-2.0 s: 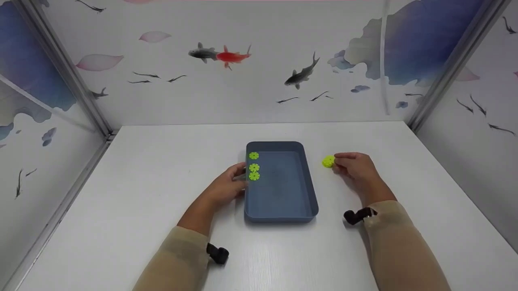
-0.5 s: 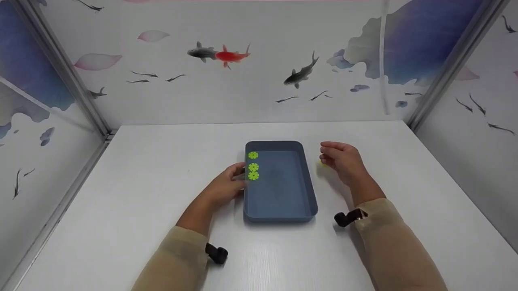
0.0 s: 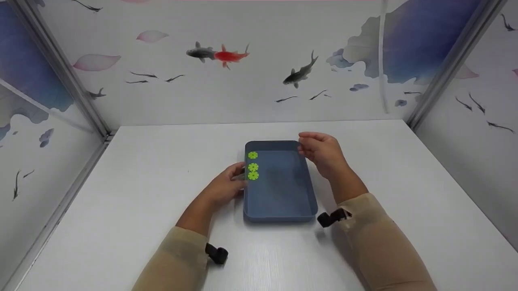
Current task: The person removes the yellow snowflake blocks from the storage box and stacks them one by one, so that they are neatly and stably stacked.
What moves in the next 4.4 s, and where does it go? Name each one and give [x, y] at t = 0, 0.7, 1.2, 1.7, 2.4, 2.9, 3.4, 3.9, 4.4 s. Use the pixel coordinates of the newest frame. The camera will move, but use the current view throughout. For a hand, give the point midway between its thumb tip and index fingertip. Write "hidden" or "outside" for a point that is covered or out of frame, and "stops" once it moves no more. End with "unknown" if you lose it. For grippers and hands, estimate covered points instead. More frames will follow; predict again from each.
right hand: [302, 139] [266, 133] [262, 146] [260, 151] [258, 155] [259, 155] [258, 157] [259, 157] [261, 152]

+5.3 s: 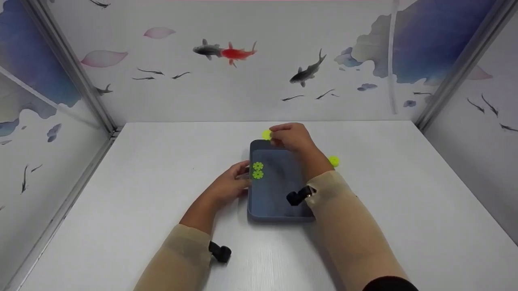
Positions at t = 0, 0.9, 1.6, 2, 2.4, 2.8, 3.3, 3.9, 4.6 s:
yellow snowflake block: [268, 135] [325, 139] [337, 151] [336, 156] [335, 158] stops
right hand: [275, 134] [332, 138] [344, 149] [344, 154] [342, 157] [343, 157] [343, 156] [336, 147] [308, 146]

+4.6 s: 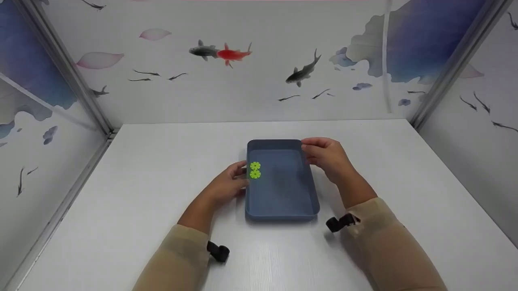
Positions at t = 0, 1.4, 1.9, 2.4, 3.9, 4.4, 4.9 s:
yellow snowflake block: [256, 166] [256, 166] [256, 166] [255, 166] [255, 160] [256, 157] [263, 141]
right hand: [304, 146] [261, 153] [261, 161] [262, 166] [262, 159] [263, 154] [270, 139]

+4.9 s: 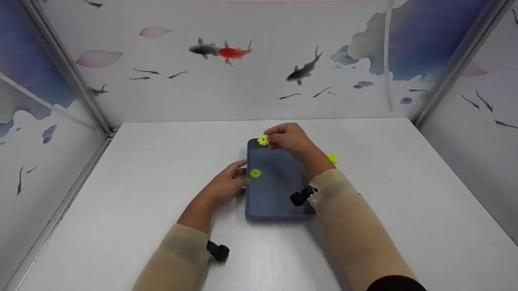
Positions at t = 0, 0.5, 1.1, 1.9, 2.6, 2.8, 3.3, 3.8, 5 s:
yellow snowflake block: [263, 140] [298, 140] [328, 142] [333, 154] [333, 156] stops
right hand: [271, 138] [305, 138] [334, 141] [341, 153] [341, 155] [340, 155] [342, 150] [323, 145] [265, 139]

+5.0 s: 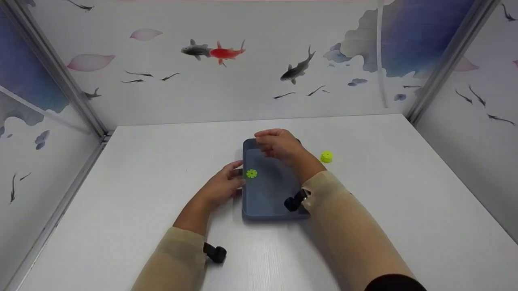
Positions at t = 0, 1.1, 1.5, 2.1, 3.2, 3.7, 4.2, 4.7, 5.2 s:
yellow snowflake block: [252, 174] [250, 174] [251, 173] [251, 172] [249, 159] [257, 144] [292, 139] [322, 140] [329, 146]
right hand: [260, 139] [256, 170] [257, 173] [258, 172] [256, 155] [264, 140] [298, 135] [327, 137] [337, 143]

